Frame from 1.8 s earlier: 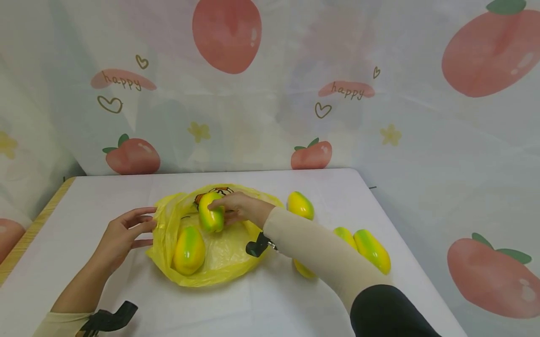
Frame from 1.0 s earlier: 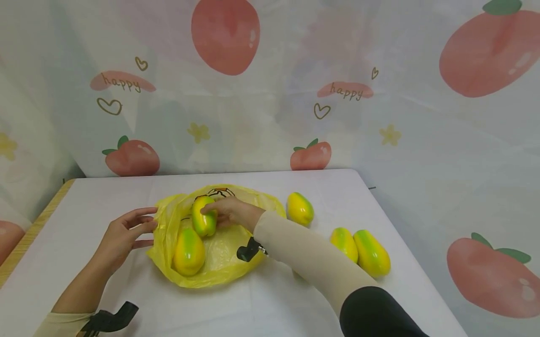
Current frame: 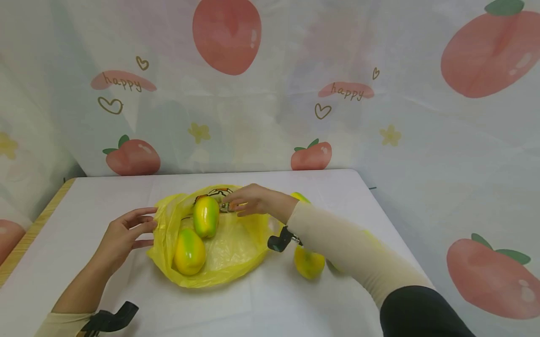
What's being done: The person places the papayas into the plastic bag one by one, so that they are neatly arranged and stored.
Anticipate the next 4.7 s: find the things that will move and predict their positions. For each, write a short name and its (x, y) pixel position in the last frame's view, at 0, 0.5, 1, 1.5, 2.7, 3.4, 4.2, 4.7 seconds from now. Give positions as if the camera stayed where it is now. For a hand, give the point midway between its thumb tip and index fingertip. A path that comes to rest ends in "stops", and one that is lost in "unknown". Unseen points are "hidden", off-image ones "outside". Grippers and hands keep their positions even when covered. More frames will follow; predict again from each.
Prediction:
yellow-green papaya: (300, 198) (300, 198) (300, 198) (301, 210) (302, 210) (303, 206) (296, 205) (290, 203)
right hand: (237, 198) (295, 174) (315, 191) (312, 202) (313, 202) (315, 199) (311, 198) (307, 196)

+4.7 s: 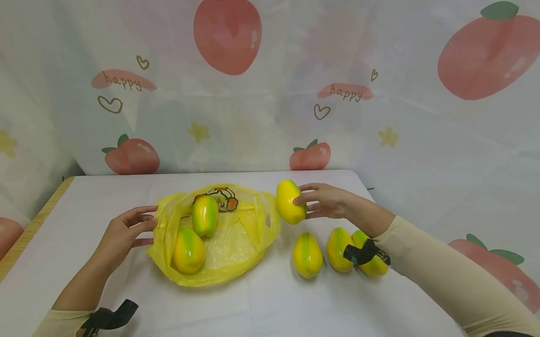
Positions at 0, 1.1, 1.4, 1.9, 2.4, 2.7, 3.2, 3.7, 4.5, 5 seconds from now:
yellow-green papaya: (290, 201) (251, 216) (243, 226) (233, 235) (224, 241) (221, 246) (215, 249) stops
right hand: (305, 195) (266, 210) (257, 219) (248, 227) (240, 234) (236, 238) (230, 241) (229, 243) (238, 232) (282, 201)

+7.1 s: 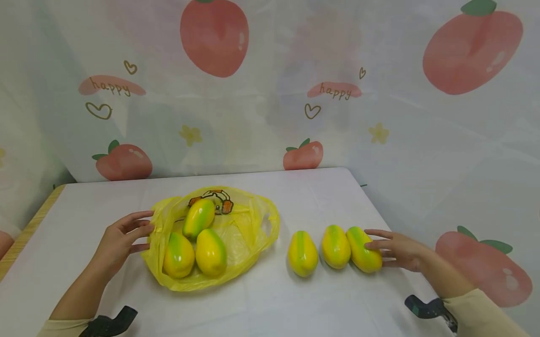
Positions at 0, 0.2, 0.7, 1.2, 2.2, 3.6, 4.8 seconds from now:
yellow-green papaya: (364, 250) (363, 250) (362, 249) (363, 251) (367, 232) (335, 202) (303, 199)
right hand: (375, 237) (375, 239) (375, 239) (377, 238) (384, 221) (351, 192) (319, 188)

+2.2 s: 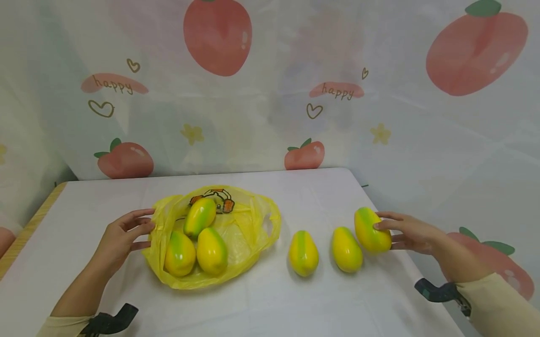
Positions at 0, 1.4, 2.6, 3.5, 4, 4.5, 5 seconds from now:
yellow-green papaya: (372, 230) (340, 201) (306, 197) (278, 199) (267, 203) (258, 205) (249, 209)
right hand: (385, 221) (353, 192) (321, 188) (292, 190) (281, 193) (270, 196) (262, 200)

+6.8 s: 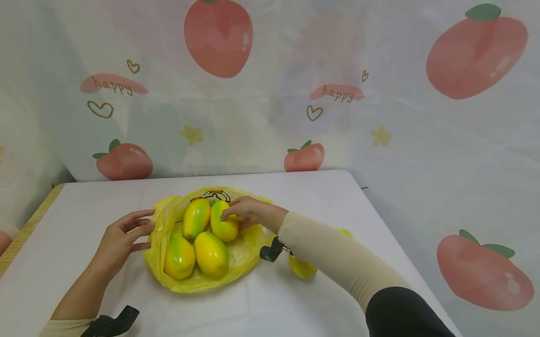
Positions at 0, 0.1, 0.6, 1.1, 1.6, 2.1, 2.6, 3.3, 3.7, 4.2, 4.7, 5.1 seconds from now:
yellow-green papaya: (345, 233) (345, 233) (345, 233) (345, 233) (345, 233) (345, 233) (345, 233) (345, 233) (355, 256) (353, 255) (350, 255) (347, 252)
right hand: (235, 212) (234, 212) (233, 212) (239, 202) (274, 181) (337, 189) (365, 216) (362, 237) (360, 243) (359, 243) (359, 242) (356, 237)

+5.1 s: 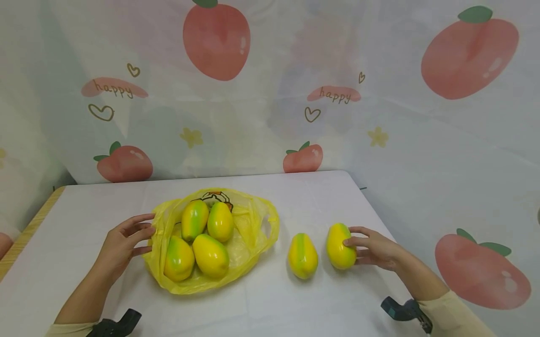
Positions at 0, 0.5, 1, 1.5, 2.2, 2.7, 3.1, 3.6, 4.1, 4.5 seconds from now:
yellow-green papaya: (341, 246) (334, 239) (324, 236) (311, 231) (285, 226) (263, 226) (250, 230) (244, 235) (241, 245) (240, 245)
right hand: (355, 236) (348, 230) (337, 227) (324, 221) (297, 215) (277, 216) (263, 219) (258, 226) (257, 233) (260, 229)

